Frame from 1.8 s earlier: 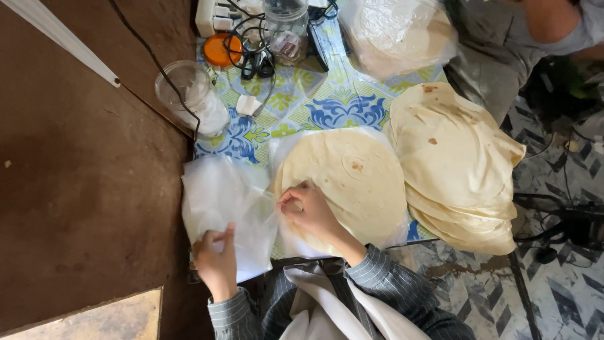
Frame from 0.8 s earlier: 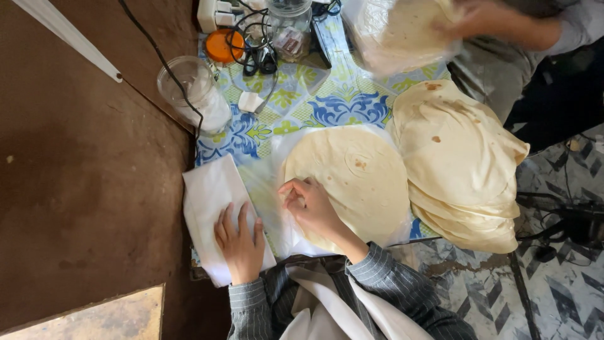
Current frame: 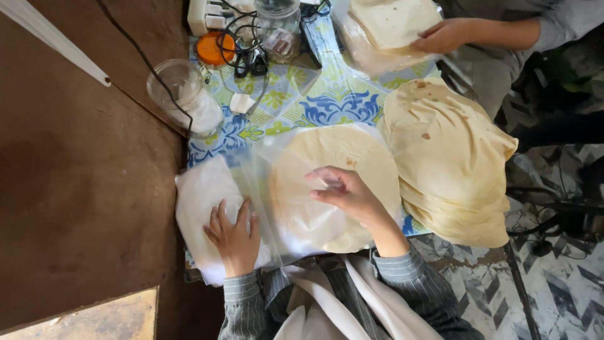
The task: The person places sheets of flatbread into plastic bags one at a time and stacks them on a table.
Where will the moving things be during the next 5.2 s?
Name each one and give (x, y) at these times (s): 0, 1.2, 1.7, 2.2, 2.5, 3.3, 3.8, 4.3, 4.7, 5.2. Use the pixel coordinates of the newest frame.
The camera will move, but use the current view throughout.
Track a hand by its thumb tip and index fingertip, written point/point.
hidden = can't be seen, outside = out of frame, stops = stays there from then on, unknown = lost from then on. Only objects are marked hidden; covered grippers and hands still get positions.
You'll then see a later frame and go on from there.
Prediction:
clear plastic sheet: (288, 198) (325, 256) (334, 198) (339, 192) (342, 179) (334, 189) stops
left hand: (254, 217)/(248, 201) (277, 248)/(297, 202) (299, 190)/(276, 168) (294, 165)/(264, 141) (281, 147)/(262, 124) (289, 216)/(251, 180) (291, 216)/(265, 183) (272, 194)/(262, 175) (268, 178)/(263, 157) (314, 181)/(309, 160)
right hand: (315, 195)/(308, 180) (364, 271)/(315, 265) (385, 168)/(369, 161) (388, 165)/(383, 164) (397, 147)/(391, 149) (387, 209)/(396, 170) (391, 205)/(394, 173) (391, 174)/(399, 152) (389, 155)/(395, 136) (349, 170)/(356, 146)

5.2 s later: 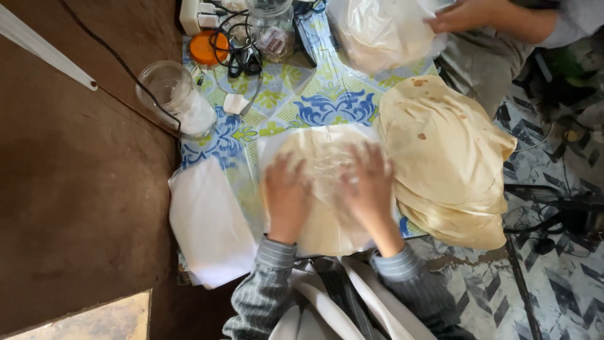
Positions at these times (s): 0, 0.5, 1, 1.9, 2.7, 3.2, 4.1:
round pale flatbread: (442, 151) (442, 151) (442, 151) (445, 157) (389, 307) (332, 179) (331, 191)
left hand: (309, 182)/(303, 161) (341, 201)/(306, 159) (340, 199)/(308, 159) (342, 202)/(319, 160) (333, 280)/(337, 268) (289, 193)/(286, 188) (280, 199)/(269, 204)
right hand: (344, 171)/(351, 146) (425, 163)/(439, 143) (401, 187)/(423, 148) (461, 168)/(469, 165) (445, 210)/(440, 197) (385, 168)/(384, 164) (384, 189)/(391, 182)

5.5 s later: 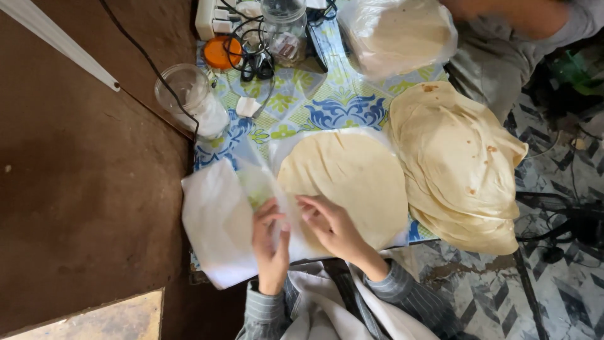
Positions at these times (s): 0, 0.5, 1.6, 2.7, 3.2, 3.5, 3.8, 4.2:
clear plastic sheet: (262, 203) (292, 231) (329, 226) (337, 183) (338, 190) stops
left hand: (286, 227)/(281, 216) (280, 233)/(273, 216) (317, 233)/(314, 228) (283, 171)/(260, 154) (292, 219)/(272, 199) (291, 223)/(283, 216) (291, 218)/(289, 203) (356, 209)/(318, 169)
right hand: (306, 217)/(301, 198) (330, 227)/(315, 204) (348, 221)/(346, 194) (397, 162)/(402, 145) (396, 212)/(399, 182) (396, 215)/(395, 192) (392, 210)/(393, 187) (386, 175)/(402, 154)

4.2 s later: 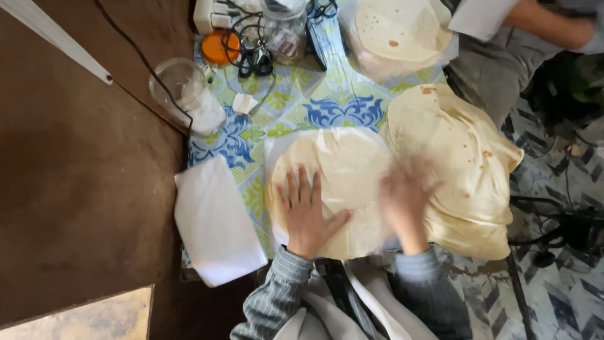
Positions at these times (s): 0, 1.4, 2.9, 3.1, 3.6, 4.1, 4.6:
round flatbread with a brown spot: (456, 161) (453, 167) (524, 176) (534, 176) (349, 199) (337, 195) (338, 188)
left hand: (351, 213)/(314, 171) (348, 213)/(314, 174) (349, 216)/(311, 174) (343, 222)/(316, 185) (296, 188)/(294, 189) (283, 179)/(277, 182) (287, 206)/(265, 185)
right hand: (382, 179)/(399, 158) (429, 175)/(434, 173) (559, 178)/(555, 172) (542, 208)/(541, 211) (388, 173)/(396, 153) (384, 174)/(382, 167) (319, 196)/(323, 166)

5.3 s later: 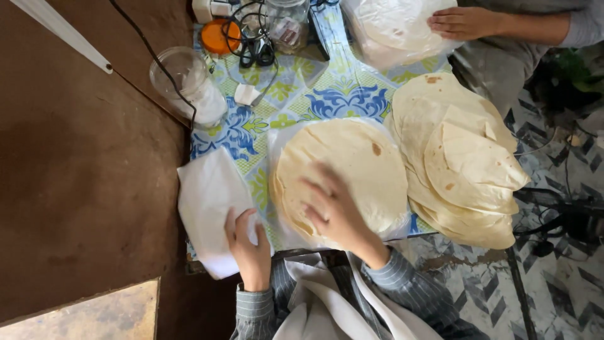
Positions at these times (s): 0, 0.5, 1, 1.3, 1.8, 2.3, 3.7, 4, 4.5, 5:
clear plastic sheet: (221, 210) (225, 209) (227, 209) (229, 208) (228, 208) (230, 208) (326, 183) (335, 169) (341, 181) (340, 184)
left hand: (259, 224)/(252, 210) (270, 222)/(245, 204) (266, 214)/(258, 210) (270, 222)/(267, 203) (267, 220)/(257, 210) (258, 221)/(256, 213) (279, 197)/(272, 197) (275, 181)/(272, 180) (278, 172)/(270, 175) (286, 200)/(275, 191)
right hand: (303, 207)/(300, 179) (275, 232)/(265, 202) (276, 231)/(266, 209) (277, 229)/(266, 209) (277, 229)/(272, 214) (275, 224)/(283, 222) (373, 169)/(366, 167) (387, 155)/(378, 150) (393, 173)/(398, 154) (390, 195)/(393, 179)

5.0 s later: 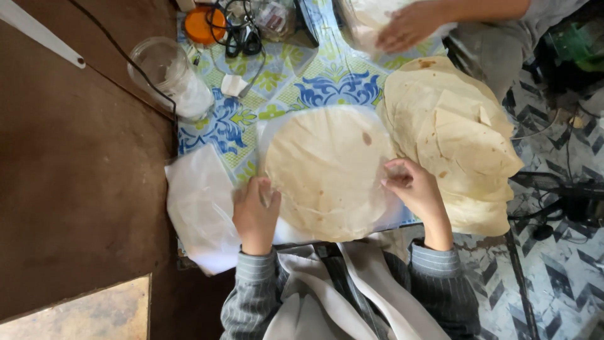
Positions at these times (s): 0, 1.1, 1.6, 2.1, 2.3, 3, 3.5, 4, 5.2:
round speckled flatbread: (465, 151) (448, 211) (338, 175) (335, 173) (333, 173) (331, 171) (336, 171) (333, 169) (331, 172)
left hand: (277, 192)/(266, 183) (368, 222)/(343, 173) (287, 174)/(280, 168) (276, 172)/(265, 163) (289, 180)/(262, 155) (279, 174)/(256, 153) (293, 185)/(267, 156) (280, 169)/(269, 148) (235, 226)/(206, 220)
right hand: (383, 183)/(387, 167) (471, 211)/(465, 194) (371, 149)/(371, 133) (386, 144)/(382, 139) (384, 149)/(386, 135) (390, 136)/(389, 139) (383, 163)/(383, 137) (381, 157)/(381, 130) (305, 187)/(313, 152)

